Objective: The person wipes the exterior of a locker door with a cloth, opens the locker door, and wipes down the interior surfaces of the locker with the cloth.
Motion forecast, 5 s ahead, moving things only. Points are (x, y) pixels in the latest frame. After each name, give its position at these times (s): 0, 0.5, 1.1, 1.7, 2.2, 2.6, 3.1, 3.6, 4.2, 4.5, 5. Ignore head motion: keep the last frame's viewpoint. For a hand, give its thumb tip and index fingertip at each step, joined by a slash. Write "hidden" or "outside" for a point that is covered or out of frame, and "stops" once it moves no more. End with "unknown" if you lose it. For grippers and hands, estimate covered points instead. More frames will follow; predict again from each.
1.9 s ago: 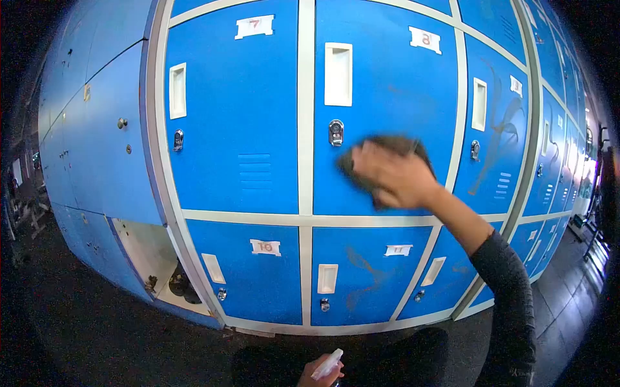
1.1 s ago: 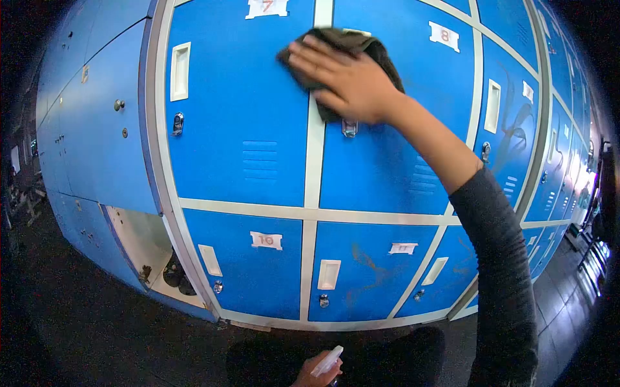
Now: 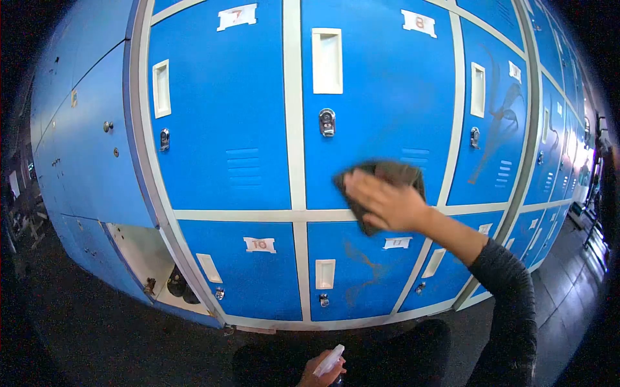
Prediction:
dark green cloth: (381, 192) (454, 75) (421, 193) (462, 67) (381, 222) (395, 80) (379, 184) (334, 165) (388, 192) (452, 129) (332, 124)
right hand: (365, 221)/(349, 186) (437, 68)/(444, 41) (409, 214)/(397, 192) (445, 49)/(457, 29) (376, 239)/(353, 236) (378, 91)/(368, 60) (367, 211)/(348, 187) (319, 185)/(295, 166) (383, 208)/(363, 192) (450, 112)/(450, 97) (311, 82)/(312, 85)

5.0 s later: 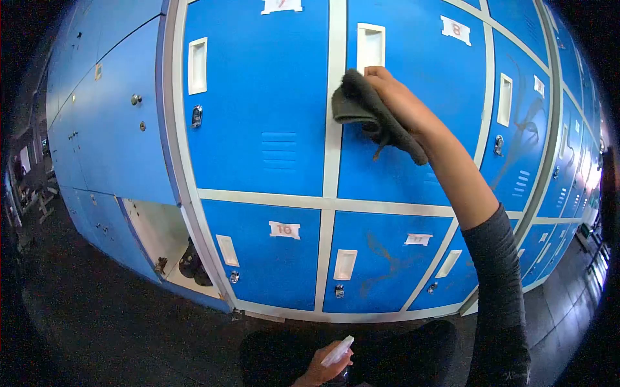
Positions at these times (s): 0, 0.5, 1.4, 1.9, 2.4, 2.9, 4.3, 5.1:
dark green cloth: (373, 116) (387, 129) (413, 139) (403, 137) (405, 116) hidden (475, 323) (464, 310)
clear spray bottle: (338, 359) (340, 357) (339, 360) (337, 361) (335, 362) (337, 364) (353, 348) (351, 355)
blue locker door number 8: (417, 101) (417, 101) (417, 101) (419, 103) (421, 103) (531, 146) (524, 146) (524, 146)
left hand: (349, 356)/(349, 341) (349, 353)/(349, 340) (351, 356)/(350, 343) (349, 357)/(348, 346) (348, 357)/(349, 347) (350, 358)/(350, 347) (362, 342)/(362, 326) (360, 357)/(359, 347)
right hand: (358, 74)/(355, 77) (361, 105)/(380, 104) (374, 126)/(393, 118) (376, 116)/(388, 111) (385, 106)/(390, 95) (568, 180)/(567, 162) (482, 314)/(478, 309) (467, 309)/(463, 301)

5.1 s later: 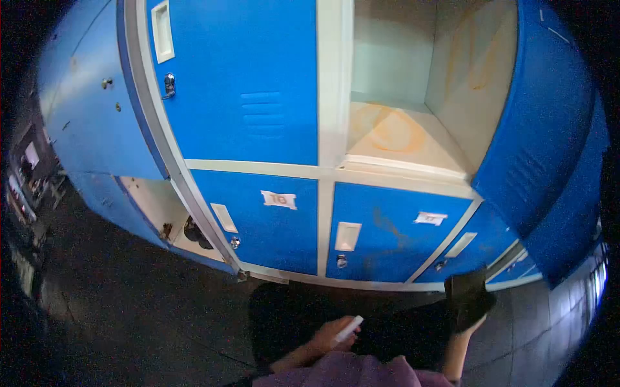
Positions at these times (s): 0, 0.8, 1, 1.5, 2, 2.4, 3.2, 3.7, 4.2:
dark green cloth: (468, 298) (357, 268) (389, 277) (411, 295) (399, 299) (355, 291) (402, 296) (392, 293) (388, 291)
clear spray bottle: (347, 333) (317, 324) (330, 322) (377, 304) (349, 315) (325, 317) (370, 235) (364, 214) (357, 209)
left hand: (355, 336)/(356, 325) (328, 325)/(327, 304) (342, 324)/(339, 302) (386, 306)/(385, 286) (357, 311)/(362, 302) (331, 313)/(334, 303) (378, 226)/(380, 186) (376, 197)/(366, 149) (368, 197)/(358, 143)
right hand: (472, 298)/(469, 287) (384, 253)/(361, 245) (412, 264)/(395, 255) (431, 276)/(418, 272) (420, 276)/(406, 274) (359, 265)/(346, 271) (412, 276)/(395, 278) (401, 270)/(384, 276) (395, 269)/(378, 276)

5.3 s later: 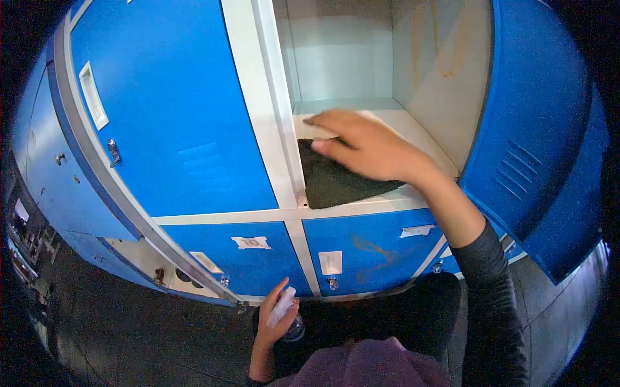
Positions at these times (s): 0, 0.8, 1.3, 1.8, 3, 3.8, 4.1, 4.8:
dark green cloth: (344, 176) (317, 126) (316, 106) (316, 114) (313, 131) (314, 109) (316, 120) (334, 165)
clear spray bottle: (287, 314) (291, 310) (292, 300) (293, 306) (294, 309) (288, 300) (293, 303) (298, 310)
left hand: (296, 306)/(286, 281) (303, 304)/(297, 283) (299, 289)/(299, 279) (303, 298)/(299, 282) (304, 300)/(301, 288) (294, 285)/(291, 280) (302, 293)/(299, 284) (308, 300)/(306, 290)
right hand: (316, 150)/(313, 129) (299, 128)/(295, 123) (299, 107)/(300, 103) (294, 116)/(299, 108) (292, 131)/(296, 122) (296, 110)/(298, 103) (293, 124)/(297, 114) (303, 177)/(290, 155)

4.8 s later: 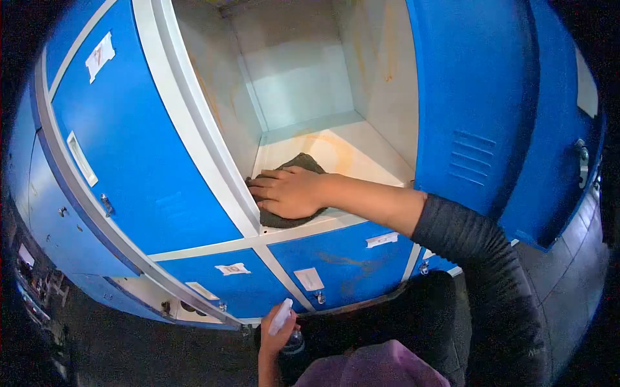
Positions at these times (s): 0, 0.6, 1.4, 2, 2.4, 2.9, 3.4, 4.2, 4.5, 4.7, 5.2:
dark green cloth: (289, 192) (278, 154) (279, 143) (285, 183) (298, 195) (382, 201) (383, 202) (379, 203) (363, 160) (295, 198) (282, 152)
clear spray bottle: (286, 325) (281, 320) (280, 316) (285, 327) (282, 330) (286, 314) (279, 278) (289, 281) (286, 282) (279, 283) (274, 268)
left hand: (294, 315)/(291, 306) (289, 310)/(285, 300) (286, 307)/(284, 299) (295, 318)/(292, 307) (294, 324)/(285, 307) (294, 303)/(280, 281) (294, 256)/(267, 219) (307, 263)/(289, 221) (294, 273)/(285, 231) (288, 274)/(281, 231) (283, 266)/(281, 225)
right hand: (260, 207)/(250, 189) (256, 159)/(261, 149) (259, 149)/(262, 143) (257, 198)/(254, 179) (268, 213)/(260, 191) (375, 225)/(361, 211) (376, 226)/(363, 216) (372, 225)/(362, 209) (375, 169)/(378, 135) (278, 218)/(269, 190) (265, 162)/(265, 155)

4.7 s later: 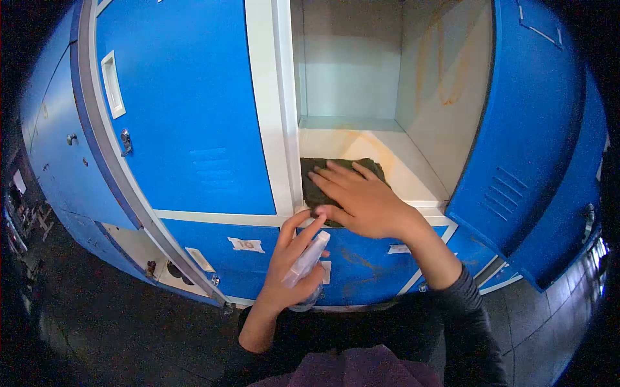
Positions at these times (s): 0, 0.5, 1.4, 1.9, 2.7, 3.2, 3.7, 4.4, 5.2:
dark green cloth: (343, 188) (325, 140) (377, 127) (389, 133) (401, 178) (365, 134) (368, 127) (404, 193) (432, 254)
clear spray bottle: (306, 270) (304, 254) (304, 253) (305, 256) (308, 267) (307, 255) (310, 253) (311, 279) (324, 266)
left hand: (315, 262)/(323, 217) (312, 253)/(323, 211) (312, 252)/(324, 217) (311, 252)/(323, 216) (318, 253)/(332, 215) (316, 252)/(329, 218) (319, 254)/(329, 219) (318, 263)/(323, 212) (335, 245)/(331, 190)
right hand: (323, 204)/(317, 173) (307, 144)/(306, 138) (366, 124)/(373, 126) (374, 128)/(388, 129) (382, 167)/(390, 154) (354, 130)/(360, 124) (354, 124)/(358, 119) (391, 194)/(394, 176) (453, 248)/(438, 235)

